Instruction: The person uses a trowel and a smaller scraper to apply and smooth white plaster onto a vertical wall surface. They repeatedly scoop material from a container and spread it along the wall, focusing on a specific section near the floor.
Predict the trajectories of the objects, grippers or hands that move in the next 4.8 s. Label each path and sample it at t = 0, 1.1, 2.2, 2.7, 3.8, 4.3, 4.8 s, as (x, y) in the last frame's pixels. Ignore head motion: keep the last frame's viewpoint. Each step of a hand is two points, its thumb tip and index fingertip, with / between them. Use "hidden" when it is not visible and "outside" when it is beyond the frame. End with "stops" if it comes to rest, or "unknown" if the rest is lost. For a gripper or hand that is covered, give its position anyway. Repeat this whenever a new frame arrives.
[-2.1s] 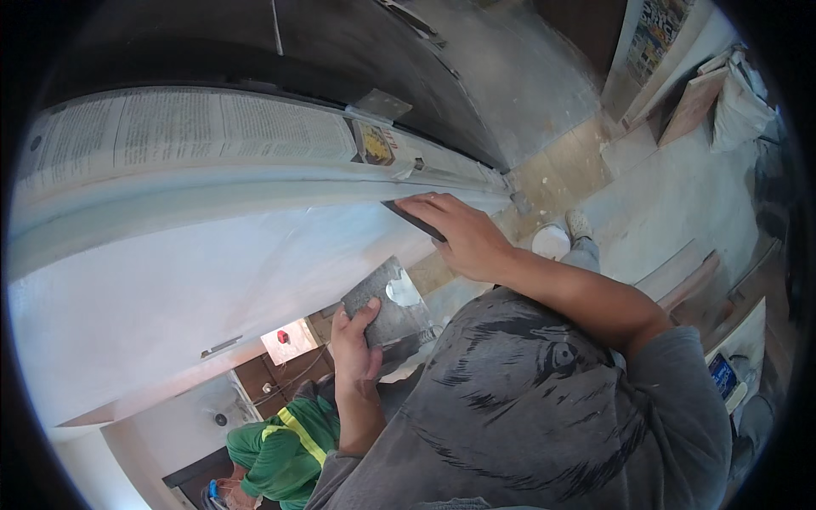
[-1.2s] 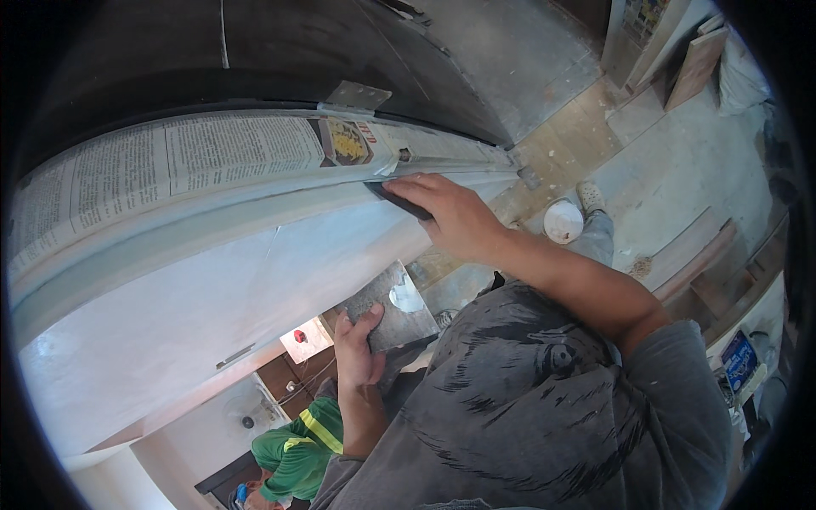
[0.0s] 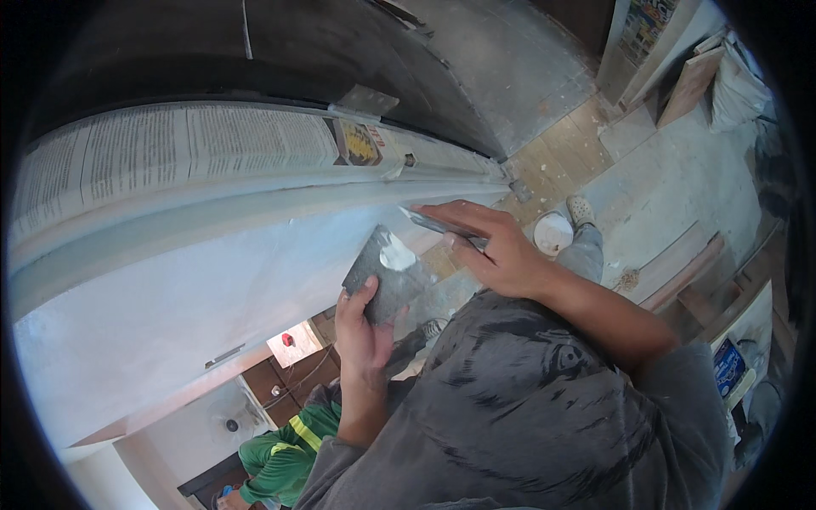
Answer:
square metal scraper blade: (386, 273) (397, 287) (417, 275) (410, 326) stops
square metal scraper blade: (440, 227) (483, 219) (464, 269) (417, 187) (436, 190) (417, 193) (443, 211)
left hand: (370, 281)/(373, 262) (400, 299)/(399, 280) (414, 290)/(422, 271) (411, 331)/(419, 314) stops
right hand: (452, 240)/(422, 209) (500, 218)/(479, 207) (480, 260)/(460, 256) (442, 193)/(412, 178) (454, 203)/(428, 187) (438, 201)/(413, 181) (461, 222)/(432, 201)

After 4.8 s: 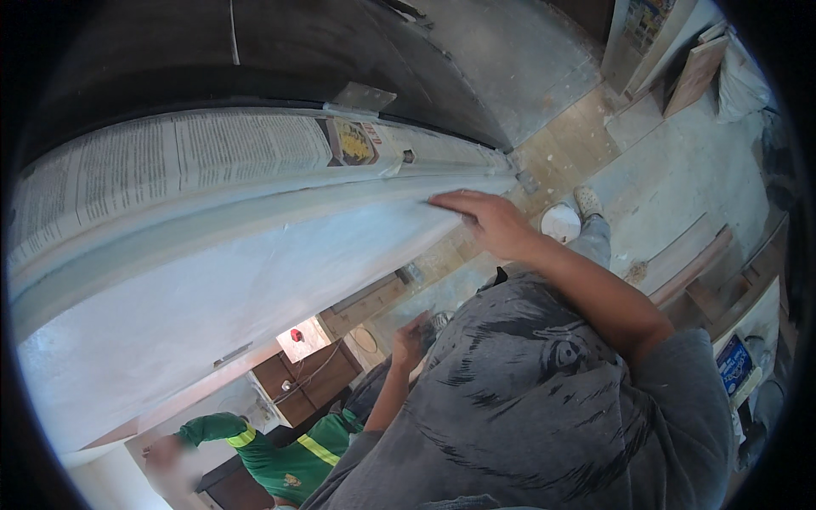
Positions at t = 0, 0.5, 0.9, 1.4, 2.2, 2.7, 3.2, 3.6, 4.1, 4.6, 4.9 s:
square metal scraper blade: (418, 321) (418, 323) (419, 324) (417, 320) (419, 324) (421, 320) (435, 277) (455, 208) (463, 164) (517, 190) (503, 156)
square metal scraper blade: (446, 208) (426, 186) (432, 199) (442, 185) (443, 207) (429, 187) (486, 197) (516, 251) (622, 191) (640, 204) (623, 171)
left hand: (419, 330)/(426, 313) (419, 332)/(423, 316) (418, 331)/(423, 317) (417, 330)/(423, 316) (418, 333)/(424, 321) (422, 329)/(426, 315) (432, 283)/(432, 271) (437, 210)/(453, 187) (447, 181)/(440, 138) (563, 225)/(522, 138) (546, 190)/(520, 136)
right hand: (464, 219)/(435, 199) (448, 195)/(425, 177) (449, 210)/(425, 185) (462, 195)/(437, 177) (464, 220)/(438, 194) (450, 197)/(427, 175) (494, 213)/(475, 185) (534, 264)/(505, 256) (638, 191)/(620, 160) (636, 199)/(619, 123) (622, 172)/(610, 112)

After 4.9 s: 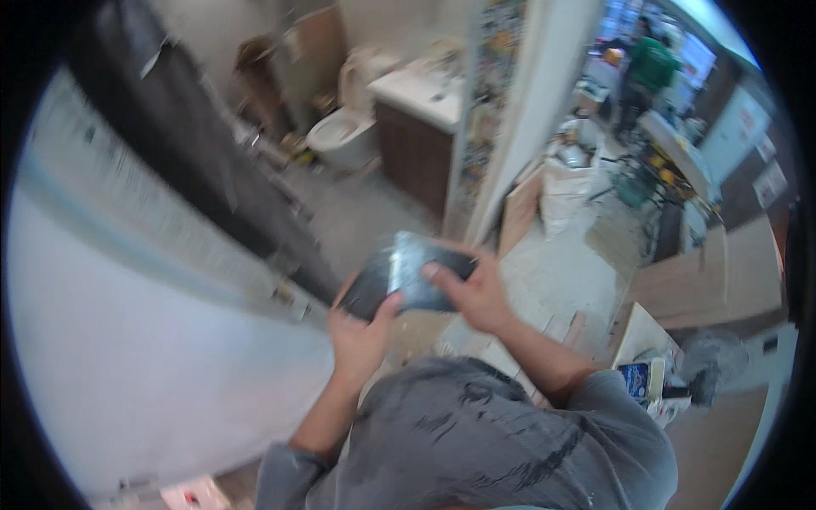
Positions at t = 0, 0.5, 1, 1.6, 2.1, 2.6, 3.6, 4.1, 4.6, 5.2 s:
square metal scraper blade: (372, 283) (382, 295) (359, 287) (374, 289) (392, 260) (389, 267) (421, 267) (477, 291) (480, 299) (510, 366)
square metal scraper blade: (431, 273) (431, 283) (431, 276) (449, 251) (453, 245) (441, 271) (517, 198) (520, 262) (545, 292) (558, 357)
left hand: (396, 294)/(380, 272) (400, 300)/(391, 277) (381, 287)/(352, 263) (376, 296)/(366, 284) (392, 259)/(393, 241) (390, 265)/(393, 255) (423, 264)/(416, 262) (476, 274)/(477, 280) (478, 292)/(476, 288) (510, 369)/(500, 348)
right hand: (429, 271)/(421, 250) (433, 281)/(423, 257) (434, 266)/(426, 249) (448, 250)/(446, 226) (445, 258)/(448, 220) (426, 272)/(415, 249) (520, 203)/(519, 191) (532, 243)/(510, 244) (556, 285)/(549, 276) (547, 372)/(543, 354)

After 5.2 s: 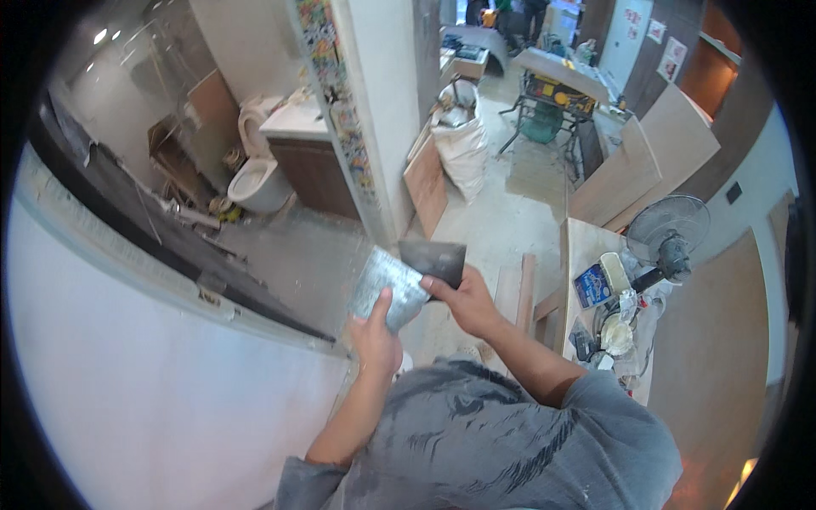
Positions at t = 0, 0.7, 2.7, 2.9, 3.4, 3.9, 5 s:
square metal scraper blade: (389, 289) (438, 246) (482, 217) (479, 226) (409, 235) (411, 241) (449, 255)
square metal scraper blade: (433, 266) (468, 223) (508, 209) (511, 224) (479, 256) (470, 246) (491, 247)
left hand: (385, 290)/(377, 278) (436, 241)/(435, 235) (489, 213)/(487, 208) (485, 223)/(482, 216) (411, 227)/(409, 229) (403, 236)/(415, 246) (427, 252)/(434, 250)
right hand: (425, 282)/(420, 270) (472, 236)/(472, 234) (516, 227)/(508, 190) (508, 232)/(499, 205) (488, 271)/(477, 249) (476, 264)/(464, 237) (494, 258)/(487, 243)

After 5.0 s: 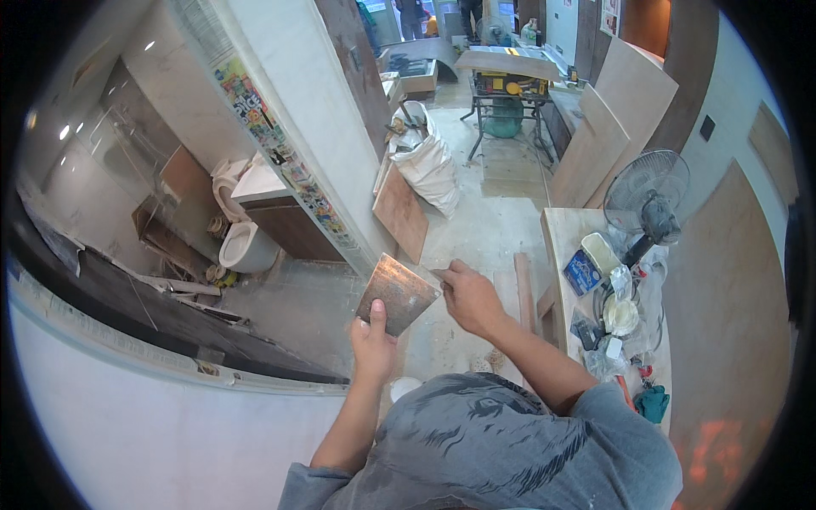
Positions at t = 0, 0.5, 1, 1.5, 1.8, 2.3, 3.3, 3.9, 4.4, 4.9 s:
square metal scraper blade: (396, 295) (383, 300) (392, 318) (398, 315) (402, 310) (406, 303) (422, 340) (402, 340) (390, 319) (449, 302)
square metal scraper blade: (441, 275) (446, 302) (448, 305) (452, 305) (456, 300) (453, 301) (487, 289) (463, 335) (492, 317) (592, 311)
left hand: (372, 299)/(383, 292) (387, 312)/(378, 296) (418, 315)/(397, 287) (423, 315)/(405, 289) (426, 310)/(411, 285) (428, 307)/(411, 280) (418, 332)/(421, 316) (397, 324)/(405, 326) (386, 312)/(384, 300) (446, 290)/(445, 290)
right hand: (446, 285)/(437, 272) (443, 294)/(435, 287) (444, 296)/(430, 277) (447, 296)/(434, 279) (451, 289)/(438, 273) (450, 294)/(437, 274) (491, 261)/(480, 269) (451, 310)/(442, 313) (494, 311)/(488, 298) (606, 302)/(603, 296)

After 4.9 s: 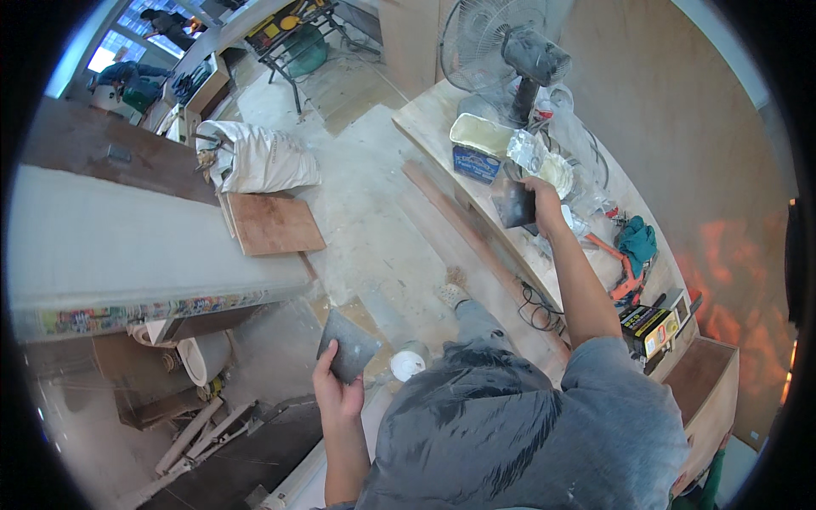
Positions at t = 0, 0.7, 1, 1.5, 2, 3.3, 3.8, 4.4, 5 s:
square metal scraper blade: (347, 346) (404, 179) (433, 146) (463, 146) (464, 147) (463, 105) (378, 157) (291, 449) outside
square metal scraper blade: (514, 205) (492, 168) (517, 164) (576, 175) (578, 183) (505, 122) (439, 169) (287, 385) (306, 452)
wooden stirring stick: hidden (486, 137) (515, 126) (543, 127) (546, 132) hidden hidden hidden hidden
left hand: (333, 343)/(335, 334) (395, 175)/(395, 174) (425, 137)/(424, 138) (454, 133)/(458, 136) (456, 136)/(460, 139) (453, 85)/(453, 95) (353, 147)/(360, 148) (275, 461)/(279, 433) outside/(317, 504)
right hand: (523, 186)/(515, 180) (482, 141)/(488, 137) (505, 127)/(507, 129) (569, 125)/(561, 125) (575, 133)/(566, 132) (516, 113)/(504, 109) (425, 183)/(417, 136) (321, 372)/(282, 398) (323, 449)/(297, 461)

